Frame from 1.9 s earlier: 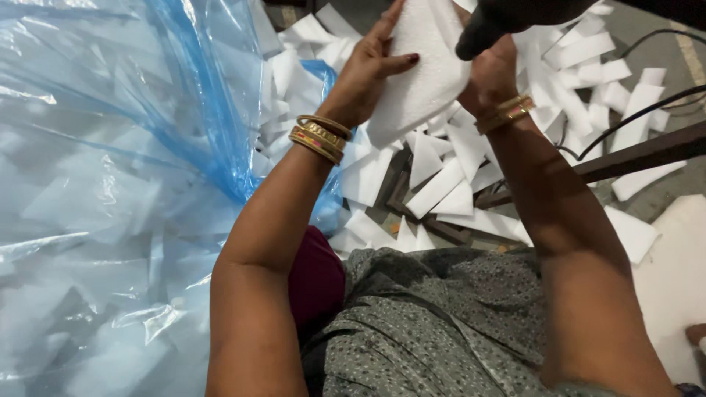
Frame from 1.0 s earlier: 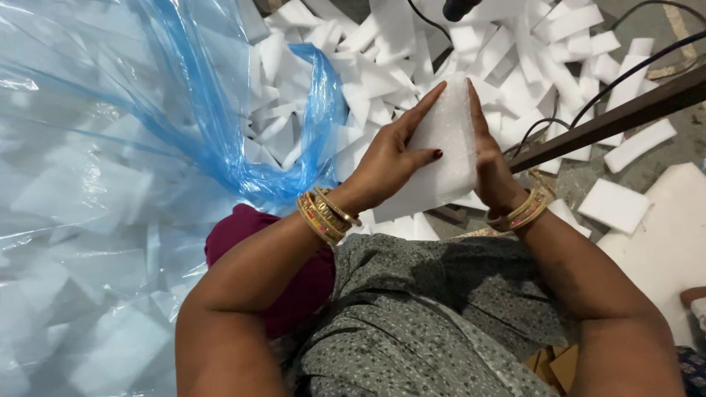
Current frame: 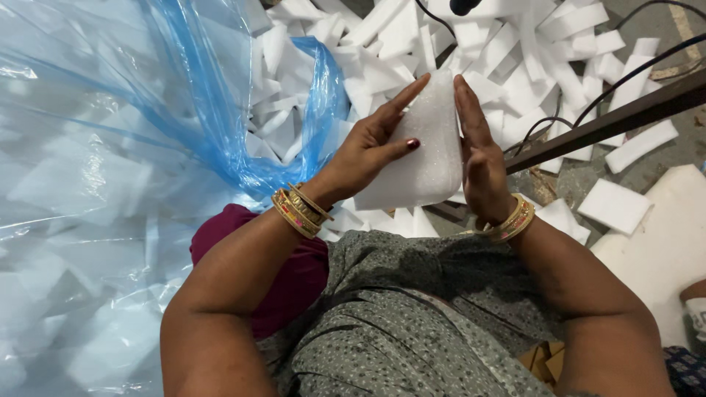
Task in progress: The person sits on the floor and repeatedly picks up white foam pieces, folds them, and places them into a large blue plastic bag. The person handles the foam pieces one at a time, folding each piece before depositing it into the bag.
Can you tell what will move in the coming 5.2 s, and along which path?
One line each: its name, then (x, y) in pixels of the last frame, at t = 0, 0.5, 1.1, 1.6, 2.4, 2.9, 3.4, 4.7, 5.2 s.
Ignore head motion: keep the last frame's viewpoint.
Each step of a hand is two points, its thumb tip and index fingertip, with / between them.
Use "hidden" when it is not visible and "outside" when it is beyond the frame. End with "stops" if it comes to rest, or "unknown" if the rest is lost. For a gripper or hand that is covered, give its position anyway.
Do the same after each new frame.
white foam corner piece: (425, 152) (419, 153) (438, 125) (415, 109) (409, 105) (367, 146) hidden hidden hidden
long white foam strip: (414, 172) (414, 172) (414, 172) (414, 172) (414, 172) (414, 172) (414, 172) (424, 123) (406, 132)
left hand: (419, 148)/(424, 77) (415, 129)/(425, 117) (376, 100)/(361, 71) (348, 117)/(355, 72) (346, 111)/(345, 83) (309, 102)/(300, 90) (117, 30)/(135, 18) (318, 86)/(314, 53) (321, 113)/(320, 82)
right hand: (480, 158)/(464, 85) (440, 161)/(454, 92) (465, 167)/(503, 126) (461, 162)/(490, 144) (466, 129)/(480, 95) (460, 137)/(454, 112) (448, 163)/(445, 147) (424, 135)/(431, 121) (408, 147)/(418, 129)

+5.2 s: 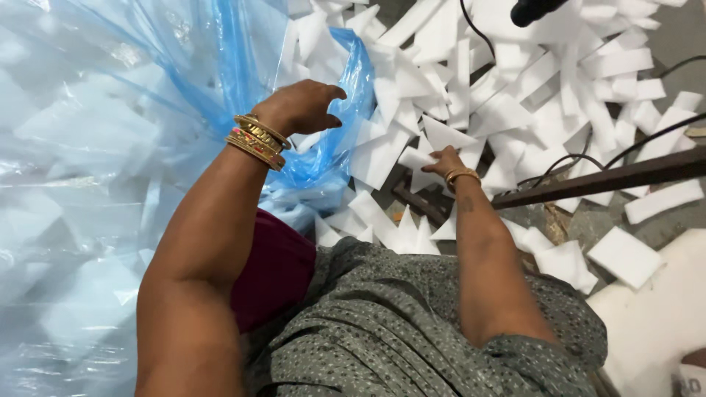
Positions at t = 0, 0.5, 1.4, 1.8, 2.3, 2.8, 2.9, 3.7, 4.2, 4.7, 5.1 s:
long white foam strip: (419, 161) (426, 185) (404, 216) (367, 217) (357, 208) (344, 227) (351, 235) (369, 243) (386, 239) (439, 168) (490, 144)
white foam triangle: (445, 135) (459, 148) (432, 187) (461, 180) (429, 150) (411, 157) (410, 160) (437, 179) (441, 181) (477, 126) (520, 121)
left hand: (337, 127)/(342, 96) (360, 137)/(349, 118) (405, 120)/(396, 88) (386, 104)/(407, 107) (386, 106)/(386, 107) (384, 116)/(396, 84) (388, 116)/(402, 87) (409, 122)/(430, 110) (412, 118)/(433, 101) (447, 62)/(474, 74) (493, 17)/(517, 29)
right hand: (419, 170)/(432, 154) (411, 154)/(428, 148) (436, 193)/(479, 166) (466, 196)/(546, 169) (467, 179)/(485, 179) (434, 189)/(442, 151) (431, 191)/(438, 150) (456, 191)/(449, 153) (462, 190)/(459, 150) (490, 130)/(488, 98) (532, 102)/(525, 69)

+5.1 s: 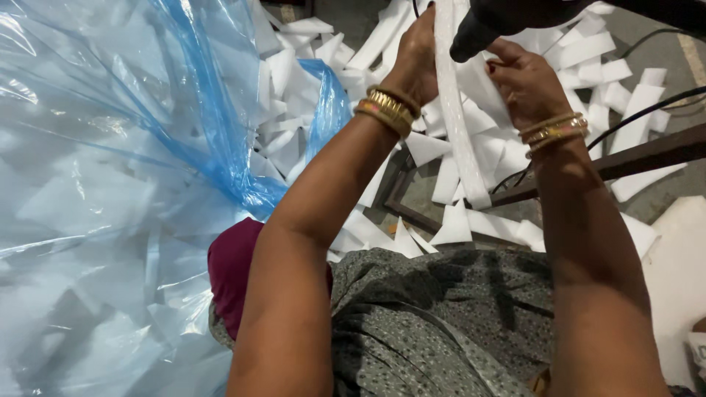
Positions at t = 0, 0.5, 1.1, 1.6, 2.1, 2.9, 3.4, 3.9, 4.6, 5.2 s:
long white foam strip: (455, 110) (427, 191) (397, 210) (396, 209) (377, 167) (317, 149) (312, 149) (311, 147) (308, 141) (347, 161)
white foam triangle: (483, 94) (462, 155) (431, 174) (430, 172) (404, 180) (371, 156) (366, 149) (364, 151) (349, 158) (379, 187)
white foam triangle: hidden hidden hidden hidden hidden hidden hidden hidden (411, 144) (388, 107)
left hand: (439, 3)/(463, 10) (413, 89)/(434, 85) (387, 120)/(400, 96) (390, 119)/(398, 88) (357, 102)/(353, 95) (299, 73)/(298, 42) (287, 67)/(300, 51) (291, 68)/(293, 36) (312, 75)/(296, 42) (355, 111)/(345, 85)
right hand: (490, 74)/(478, 45) (481, 158)/(470, 122) (447, 177)/(436, 138) (444, 172)/(437, 133) (417, 185)/(418, 173) (366, 233)/(367, 209) (388, 197)/(392, 185) (381, 236)/(368, 230) (430, 151)/(421, 124) (424, 146)/(419, 106)

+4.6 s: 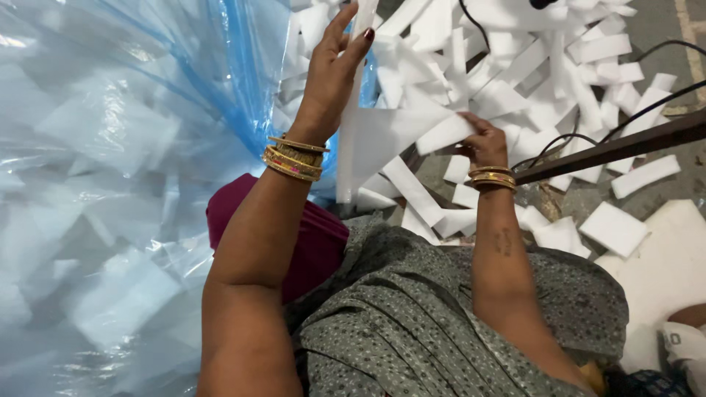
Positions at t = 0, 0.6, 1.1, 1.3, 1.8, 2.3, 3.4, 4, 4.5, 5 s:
long white foam strip: (350, 110) (381, 139) (382, 145) (383, 137) (413, 160) (421, 158) (464, 139) (424, 173) (426, 176) (414, 165)
white foam triangle: (388, 135) (410, 170) (408, 173) (410, 167) (430, 196) (438, 194) (493, 185) (449, 205) (451, 206) (460, 202)
white foam triangle: (443, 133) (435, 89) (456, 89) (499, 113) (451, 142) (458, 138) (508, 110) (464, 145) (466, 148) (471, 131)
left hand: (369, 40)/(356, 4) (401, 87)/(393, 60) (409, 88)/(400, 61) (397, 82)/(393, 60) (427, 116)/(432, 80) (435, 104)/(442, 84) (465, 65)/(479, 59) (432, 122)/(439, 82) (439, 122)/(444, 82) (427, 129)/(432, 109)
right hand: (463, 143)/(457, 115) (465, 134)/(468, 92) (463, 127)/(468, 94) (513, 125)/(519, 107) (464, 131)/(465, 106) (471, 125)/(474, 106) (525, 83)/(521, 60) (473, 127)/(476, 95) (476, 128)/(480, 96) (560, 106)/(541, 88)

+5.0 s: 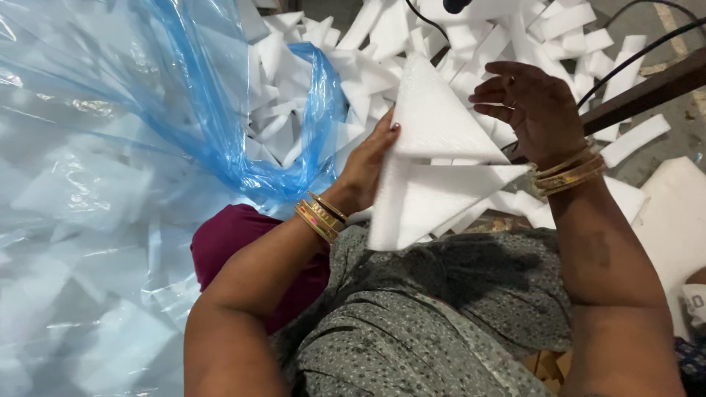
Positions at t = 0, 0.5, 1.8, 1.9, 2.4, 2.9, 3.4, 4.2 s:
long white foam strip: (392, 165) (426, 181) (449, 139) (452, 135) (477, 61) (490, 84) (479, 161) (460, 155)
white foam triangle: (443, 193) (398, 194) hidden hidden hidden hidden hidden hidden
white foam triangle: (439, 121) (420, 122) (426, 161) (429, 158) (445, 82) (456, 107) (448, 181) (431, 172)
left hand: (395, 129)/(398, 107) (418, 160)/(438, 157) (419, 157)/(409, 96) (421, 150)/(412, 88) (435, 64)/outside (448, 90)/(438, 17) (448, 162)/(444, 103) (430, 159)/(430, 95)
right hand: (515, 82)/(493, 67) (481, 139)/(463, 108) (443, 100)/(423, 94) (445, 96)/(425, 91) (460, 13)/(443, 5) (485, 26)/(456, 29) (469, 114)/(454, 94) (460, 114)/(450, 85)

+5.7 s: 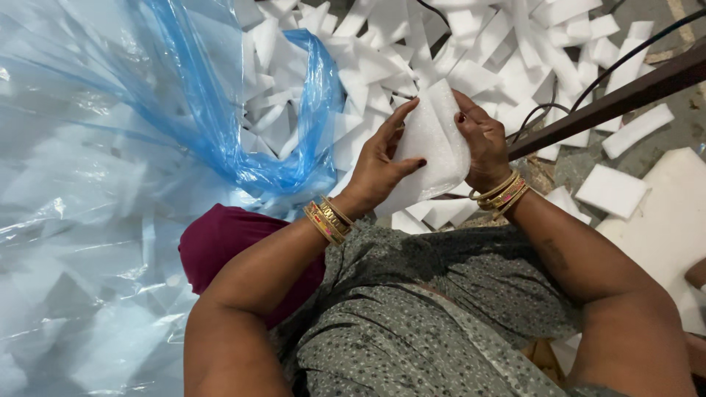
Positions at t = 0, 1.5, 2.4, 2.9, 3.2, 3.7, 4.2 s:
long white foam strip: (455, 138) (454, 108) (460, 101) (444, 142) (439, 146) (446, 150) (447, 155)
white foam triangle: (424, 154) (422, 121) (432, 114) (421, 153) (415, 166) (423, 173) (419, 160)
left hand: (426, 165)/(416, 100) (424, 132)/(413, 61) (428, 126)/(424, 47) (424, 168)/(421, 96) (407, 144)/(416, 98) (416, 146)/(428, 108) (426, 173)/(422, 99)
right hand: (458, 115)/(446, 91) (449, 91)/(442, 65) (480, 81)/(443, 48) (462, 148)/(437, 86) (458, 145)/(431, 88) (472, 136)/(441, 81) (490, 112)/(444, 74)

